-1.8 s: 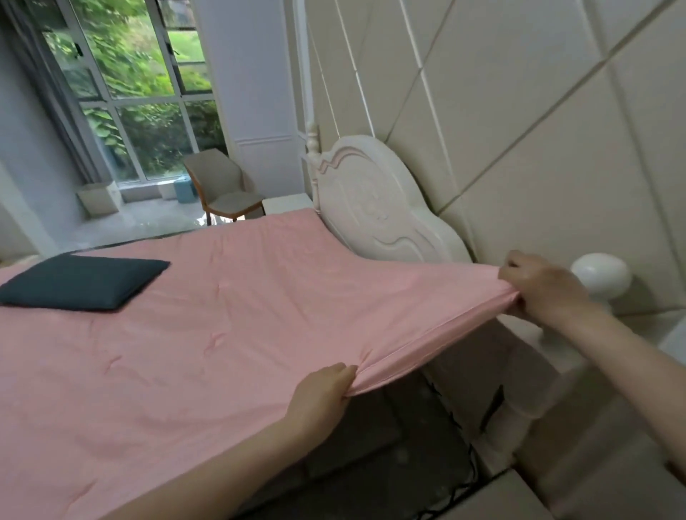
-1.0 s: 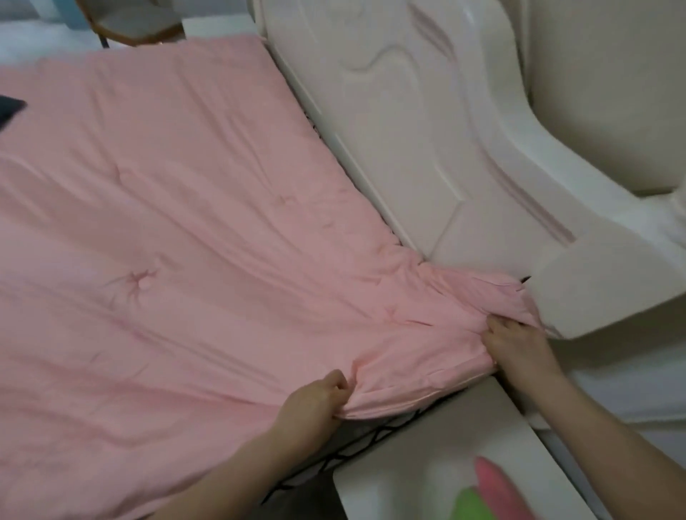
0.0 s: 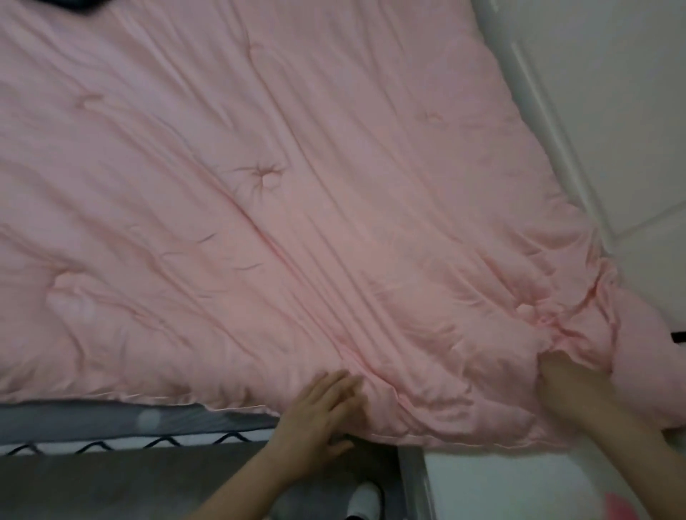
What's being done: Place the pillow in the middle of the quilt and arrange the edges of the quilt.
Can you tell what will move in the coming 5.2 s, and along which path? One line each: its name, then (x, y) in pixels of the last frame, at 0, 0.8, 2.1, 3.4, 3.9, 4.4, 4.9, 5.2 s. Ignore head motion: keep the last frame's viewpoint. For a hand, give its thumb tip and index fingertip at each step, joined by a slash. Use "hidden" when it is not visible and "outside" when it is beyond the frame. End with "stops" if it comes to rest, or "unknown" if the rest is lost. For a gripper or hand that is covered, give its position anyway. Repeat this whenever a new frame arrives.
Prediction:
pink quilt: (279, 204) (156, 251) (235, 262) (177, 133) (177, 133) outside outside outside
left hand: (351, 465)/(368, 407) (99, 395)/(114, 376) (224, 471)/(215, 451) unknown
right hand: (539, 372)/(539, 358) (275, 409)/(262, 374) (365, 477)/(361, 418) outside outside outside outside outside

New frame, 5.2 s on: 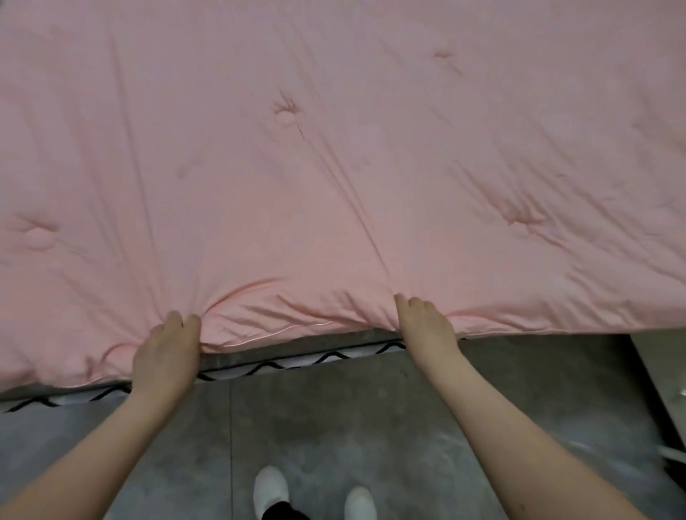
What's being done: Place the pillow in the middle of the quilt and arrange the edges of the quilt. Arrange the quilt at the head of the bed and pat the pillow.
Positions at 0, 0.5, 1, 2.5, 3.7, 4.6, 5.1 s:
pink quilt: (364, 150) (349, 149) (261, 168) (209, 183) (351, 99) stops
left hand: (173, 367)/(182, 345) (176, 483)/(176, 438) (76, 414)/(63, 397) (0, 439)/outside unknown
right hand: (413, 321)/(404, 319) (421, 381)/(415, 359) (284, 373)/(285, 331) (167, 368)/(177, 354) unknown

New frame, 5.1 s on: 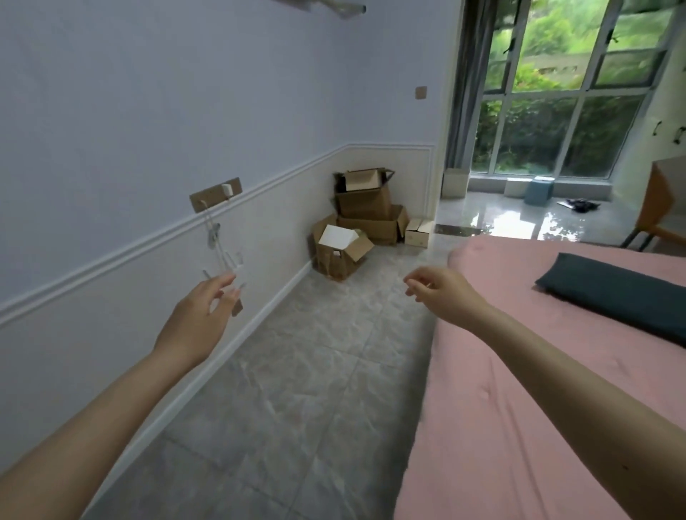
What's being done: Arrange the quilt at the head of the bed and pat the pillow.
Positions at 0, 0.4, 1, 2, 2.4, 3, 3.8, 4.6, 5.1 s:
left hand: (236, 288)/(239, 275) (242, 234)/(246, 231) (327, 153)/(328, 147) (423, 113)/(428, 112) (468, 109)/(474, 107) (541, 117)/(547, 117) outside outside outside
right hand: (407, 278)/(401, 283) (368, 224)/(367, 226) (386, 172)/(389, 163) (456, 128)/(458, 124) (505, 122)/(507, 120) (571, 130)/(571, 129) outside outside outside

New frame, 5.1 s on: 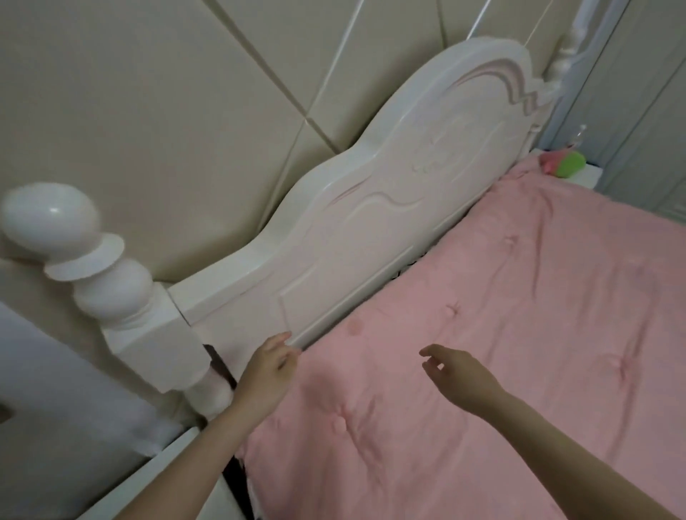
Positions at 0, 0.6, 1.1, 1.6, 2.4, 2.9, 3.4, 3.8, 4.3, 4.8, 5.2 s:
pink quilt: (525, 343) (438, 321) (426, 334) (413, 326) (407, 350) (363, 403) (334, 414) (337, 424) (351, 426) (439, 407) (514, 431)
left hand: (292, 352)/(306, 354) (317, 359)/(307, 347) (314, 372)/(312, 356) (295, 351)/(304, 352) (265, 413)/(258, 406) (250, 440)/(236, 427) (201, 452)/(202, 450) (209, 488)/(206, 479) (273, 465)/(237, 475) (349, 506)/(327, 453) outside/(390, 509)
right hand: (425, 363)/(419, 355) (363, 349)/(380, 321) (374, 342)/(374, 343) (341, 344)/(343, 341) (321, 444)/(331, 431) (267, 462)/(288, 419) (250, 462)/(250, 460) (251, 490)/(262, 458) (271, 456)/(261, 443) (371, 501)/(381, 474) outside

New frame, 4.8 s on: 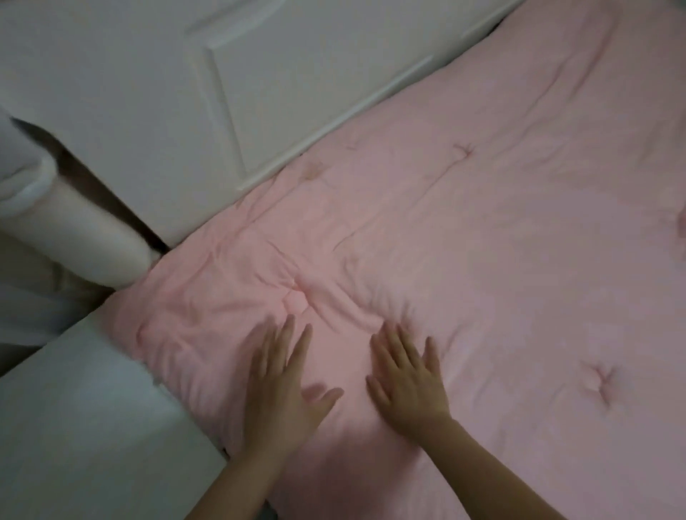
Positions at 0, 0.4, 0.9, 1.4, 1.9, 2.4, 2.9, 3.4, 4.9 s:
pink quilt: (482, 257) (589, 286) outside outside outside (639, 176) stops
left hand: (345, 393)/(308, 328) (430, 469)/(397, 388) outside outside outside outside outside outside outside
right hand: (371, 381)/(381, 348) (497, 457)/(496, 430) outside outside outside outside outside outside outside

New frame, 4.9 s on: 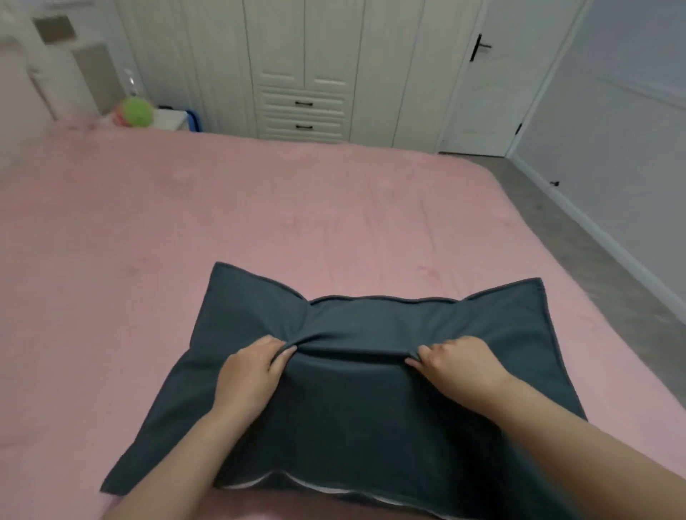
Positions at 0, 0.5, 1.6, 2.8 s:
dark teal pillow: (359, 391) (40, 443) outside outside
left hand: (297, 341)/(288, 350) outside outside outside
right hand: (410, 355)/(442, 372) outside/(55, 233) outside outside

